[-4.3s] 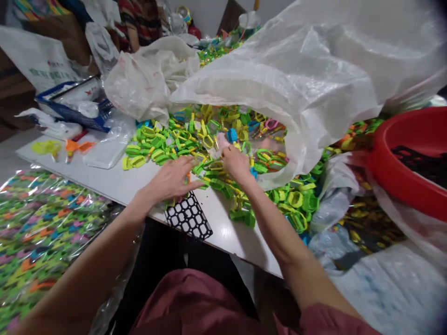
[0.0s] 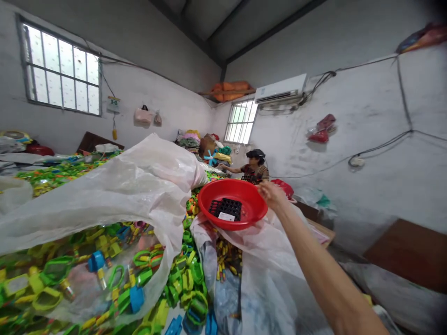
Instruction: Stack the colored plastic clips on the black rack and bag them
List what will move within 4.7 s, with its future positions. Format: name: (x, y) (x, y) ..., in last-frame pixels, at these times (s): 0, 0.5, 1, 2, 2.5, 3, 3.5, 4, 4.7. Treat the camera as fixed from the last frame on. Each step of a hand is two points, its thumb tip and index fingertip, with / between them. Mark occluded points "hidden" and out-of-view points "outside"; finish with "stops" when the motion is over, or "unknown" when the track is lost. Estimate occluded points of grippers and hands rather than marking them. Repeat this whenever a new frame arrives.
blue plastic clip: (96, 262) (96, 262) (96, 262) (96, 262) (70, 323) outside outside outside outside

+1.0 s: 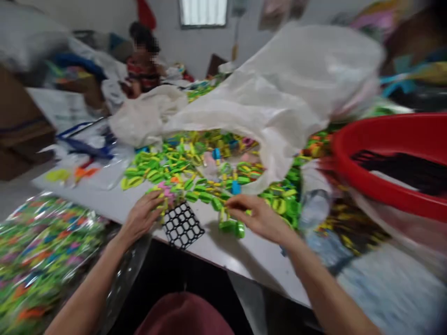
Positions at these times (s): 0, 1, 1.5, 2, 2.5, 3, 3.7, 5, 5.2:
large white plastic sack: (279, 98) (279, 98) (279, 98) (279, 98) (279, 98) (279, 98) (279, 98) (266, 96) (263, 99)
blue plastic clip: (216, 154) (216, 154) (205, 175) (187, 208) (167, 207) (164, 204) stops
green plastic clip: hidden hidden hidden hidden hidden (201, 188) (178, 207) (168, 206) (168, 206)
left hand: (165, 207)/(167, 198) (163, 212)/(163, 205) (169, 194)/(170, 187) (164, 203)/(171, 196) (173, 207)/(173, 198) (162, 196)/(167, 189) (178, 209)/(179, 202) (250, 181)/(250, 176) (252, 180)/(252, 180)
right hand: (232, 209)/(227, 206) (214, 175)/(213, 173) unknown

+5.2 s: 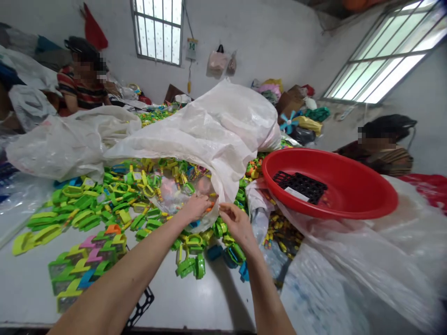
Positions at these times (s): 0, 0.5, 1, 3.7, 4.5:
large white plastic sack: (213, 133) (201, 135) stops
orange plastic clip: (209, 207) (169, 225) (127, 254) (118, 244) (118, 244)
left hand: (210, 206)/(210, 205) (150, 237)/(157, 219) (118, 270)/(118, 245) (127, 260)/(129, 245) (96, 245)/(105, 230)
right hand: (222, 211)/(219, 206) (159, 242)/(162, 238) (118, 272)/(123, 272) (122, 262)/(121, 264) (115, 275)/(123, 267)

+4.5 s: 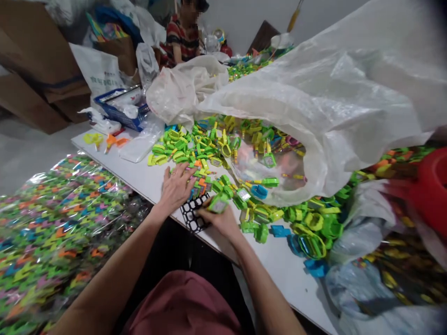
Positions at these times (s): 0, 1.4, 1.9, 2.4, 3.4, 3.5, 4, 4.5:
pink plastic clip: hidden hidden hidden (274, 189) (200, 206) (199, 204) (197, 199) hidden
green plastic clip: hidden hidden hidden hidden hidden hidden (240, 179) (217, 200)
left hand: (194, 178)/(198, 170) (169, 176)/(177, 166) unknown

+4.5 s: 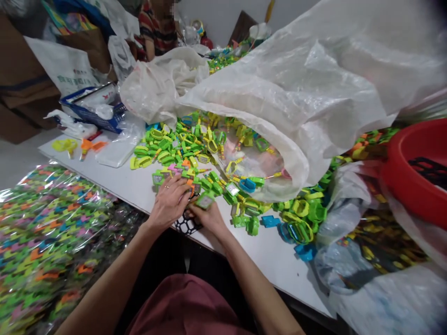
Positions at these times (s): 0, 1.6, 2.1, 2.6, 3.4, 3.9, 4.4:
yellow plastic clip: hidden hidden (196, 192) (189, 190) (182, 190) (182, 190) hidden
green plastic clip: hidden hidden hidden hidden (204, 180) (210, 170) hidden

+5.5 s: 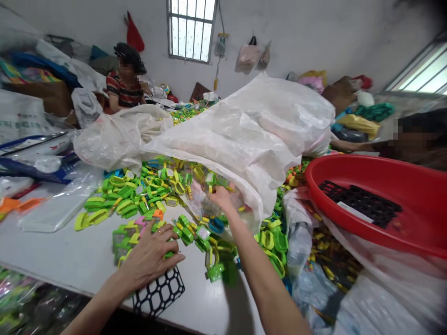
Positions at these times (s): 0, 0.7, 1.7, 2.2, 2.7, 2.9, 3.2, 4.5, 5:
yellow plastic clip: hidden (196, 177) (123, 287) (118, 293) hidden hidden hidden hidden hidden
green plastic clip: hidden hidden hidden hidden hidden hidden hidden (205, 214) (155, 265)
left hand: (181, 253)/(173, 257) (175, 241)/(172, 239) (173, 244)/(169, 243) (129, 239)/(138, 225) (155, 252)/(158, 242) (150, 254)/(156, 245) (148, 255)/(156, 249) (148, 259)/(153, 251) (158, 272)/(156, 253)
right hand: (208, 194)/(209, 197) (201, 184)/(205, 185) (148, 289)/(143, 290) (204, 213)/(201, 211) (191, 280)/(192, 277) (190, 271)/(193, 273) (164, 278)/(164, 279) (191, 237)/(191, 237) (150, 284)/(143, 274)

